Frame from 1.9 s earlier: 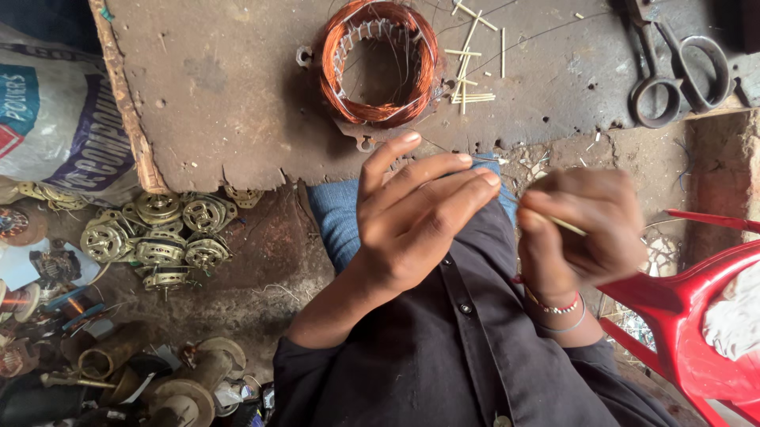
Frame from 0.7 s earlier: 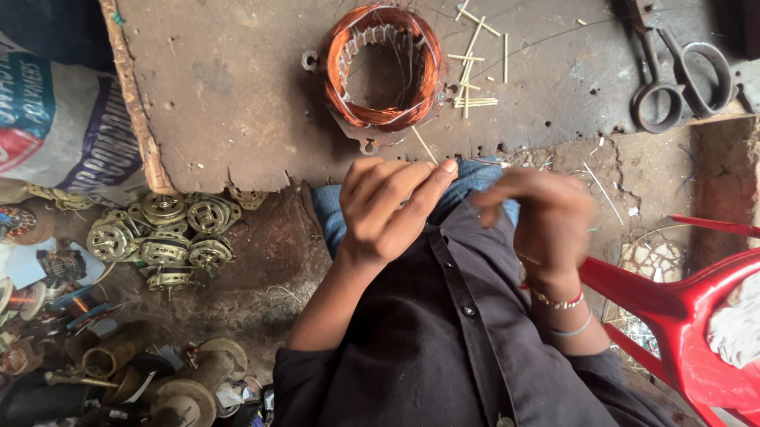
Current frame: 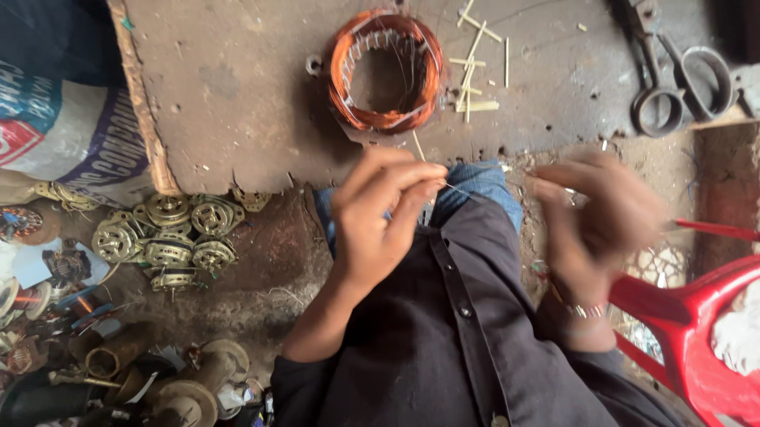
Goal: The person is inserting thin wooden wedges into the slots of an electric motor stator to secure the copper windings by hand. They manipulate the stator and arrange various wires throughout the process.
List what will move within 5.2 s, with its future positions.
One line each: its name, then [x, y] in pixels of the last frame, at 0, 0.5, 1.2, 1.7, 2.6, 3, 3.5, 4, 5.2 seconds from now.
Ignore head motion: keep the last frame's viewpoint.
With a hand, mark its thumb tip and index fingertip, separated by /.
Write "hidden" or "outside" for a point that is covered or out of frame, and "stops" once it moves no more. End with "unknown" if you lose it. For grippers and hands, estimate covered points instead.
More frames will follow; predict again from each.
bunch of thin pale sticks: [476, 74] [476, 74] [476, 74] [474, 64] [471, 46] [478, 42] [470, 39] [537, 68] [524, 121]
left hand: [431, 178]/[433, 165] [432, 178]/[439, 170] [430, 185]/[420, 177] [422, 159]/[328, 29] [418, 150]/[315, 43] [419, 151]/[318, 42] [419, 151]/[318, 44] [431, 215]/[404, 196] [508, 77]/[540, 87]
right hand: [543, 176]/[546, 176] [465, 171]/[473, 163] [458, 197]/[463, 188] unknown

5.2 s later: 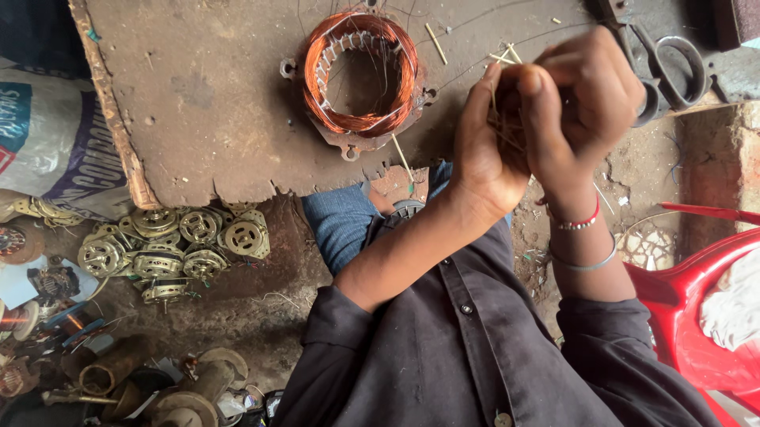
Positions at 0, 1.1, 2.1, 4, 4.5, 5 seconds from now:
bunch of thin pale sticks: [503, 119] [482, 216] [452, 210] hidden hidden hidden
left hand: [488, 74]/[519, 83] [490, 133]/[475, 181] [463, 157]/[466, 193] [461, 229]/[458, 254] [437, 231]/[438, 251] [409, 209]/[415, 224]
right hand: [530, 67]/[546, 81] [511, 74]/[519, 74] [467, 67]/[487, 66] unknown

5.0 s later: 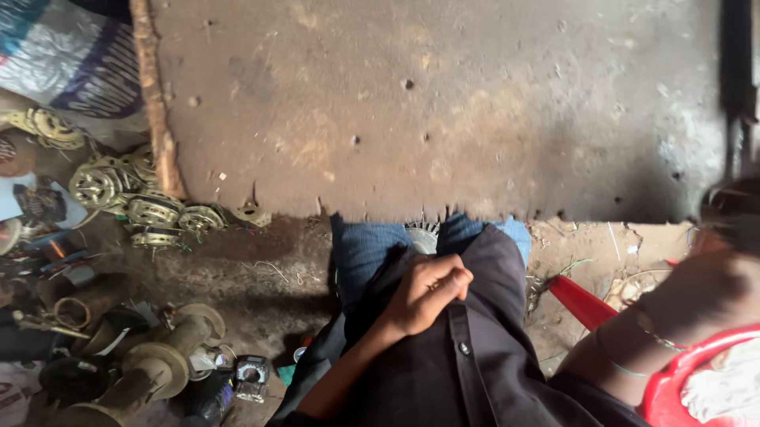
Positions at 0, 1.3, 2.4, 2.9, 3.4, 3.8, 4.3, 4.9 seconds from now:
copper-wound motor stator: hidden [452, 122] [455, 140] [460, 152] [467, 157] stops
thin pale sleeve stick: hidden hidden hidden hidden hidden hidden [700, 402] [728, 401]
left hand: [463, 276]/[462, 290] [662, 144]/[657, 129] [377, 223]/[374, 196] [405, 233]/[386, 220] [346, 288]/[325, 289] [526, 255]/[540, 239] [624, 356]/[652, 362] [668, 417]/[699, 420]

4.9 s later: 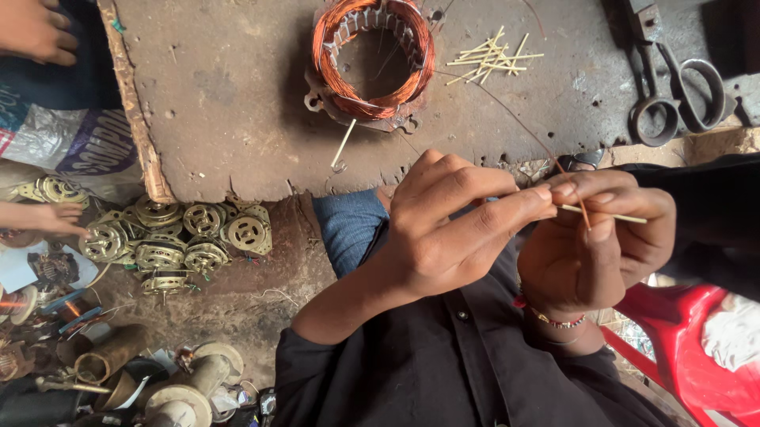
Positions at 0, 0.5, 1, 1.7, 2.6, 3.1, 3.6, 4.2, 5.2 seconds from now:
thin pale sleeve stick: [603, 213] [593, 218] [597, 215] [581, 186] [574, 186] [536, 173] [526, 191] [515, 180] [507, 171]
left hand: [544, 217]/[549, 196] [535, 210]/[537, 195] [534, 214]/[530, 196] [504, 185]/[511, 159] [540, 194]/[536, 151] [474, 168]/[478, 150] [477, 180]/[478, 167] [470, 176]/[470, 160] [463, 164]/[457, 140]
right hand: [606, 214]/[600, 205] [598, 217]/[603, 206] [601, 215]/[602, 207] [563, 190]/[560, 174] [588, 189]/[585, 178] [504, 169]/[510, 156] [532, 193]/[540, 177] [531, 185]/[533, 167] [492, 167]/[499, 157]

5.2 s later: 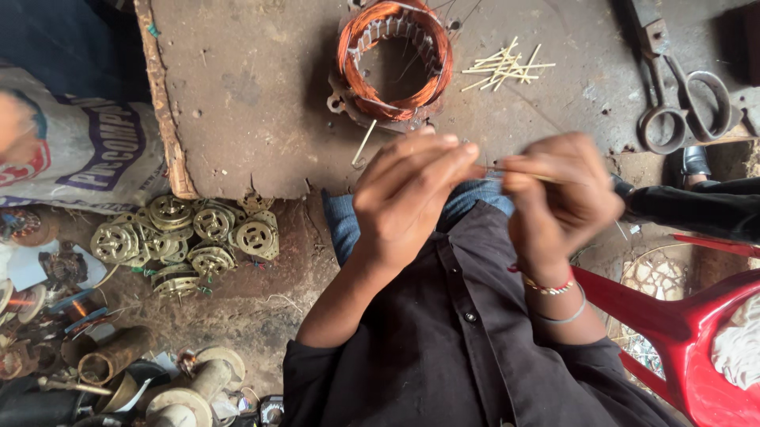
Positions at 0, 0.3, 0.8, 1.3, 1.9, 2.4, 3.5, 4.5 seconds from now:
thin pale sleeve stick: [522, 174] [455, 170] [413, 145] [413, 145] [413, 145] [413, 145] [413, 145] hidden
narrow brown strip: hidden hidden hidden hidden [473, 193] [473, 193] hidden [368, 241]
left hand: [480, 166]/[476, 142] [446, 166]/[448, 158] [420, 279]/[421, 255] [366, 184]/[367, 185] [312, 195]/[313, 191] [311, 301]/[348, 352] [416, 192]/[383, 154] [376, 138]/[375, 126]
right hand: [508, 169]/[515, 161] [506, 223]/[510, 208] [577, 251]/[522, 254] [408, 194]/[401, 185] [396, 270]/[372, 285] [535, 286]/[483, 298] [479, 21]/[479, 33] [402, 183]/[409, 164]

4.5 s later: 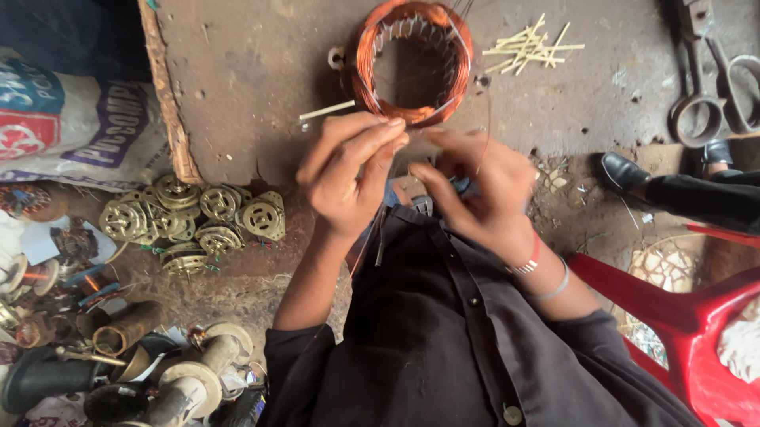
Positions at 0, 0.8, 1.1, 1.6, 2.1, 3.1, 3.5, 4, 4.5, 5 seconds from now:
narrow brown strip: [380, 235] [439, 287] [403, 277] [385, 272] [397, 277] [390, 273] [432, 266] [434, 263] [439, 262] [439, 256]
left hand: [392, 131]/[392, 119] [446, 128]/[446, 112] [450, 131]/[453, 113] [440, 140]/[456, 114] [442, 153]/[475, 128] [432, 145]/[443, 133] [430, 156]/[446, 127] [440, 159]/[473, 131] [429, 164]/[442, 151] [427, 157]/[436, 141]
right hand: [418, 178]/[426, 158] [483, 79]/[498, 74] [535, 110]/[539, 119] [492, 156]/[503, 158] [505, 197]/[506, 205] [492, 168]/[516, 149] [455, 161]/[464, 158] [458, 164]/[471, 166] [462, 169]/[472, 168] [461, 173]/[464, 171]

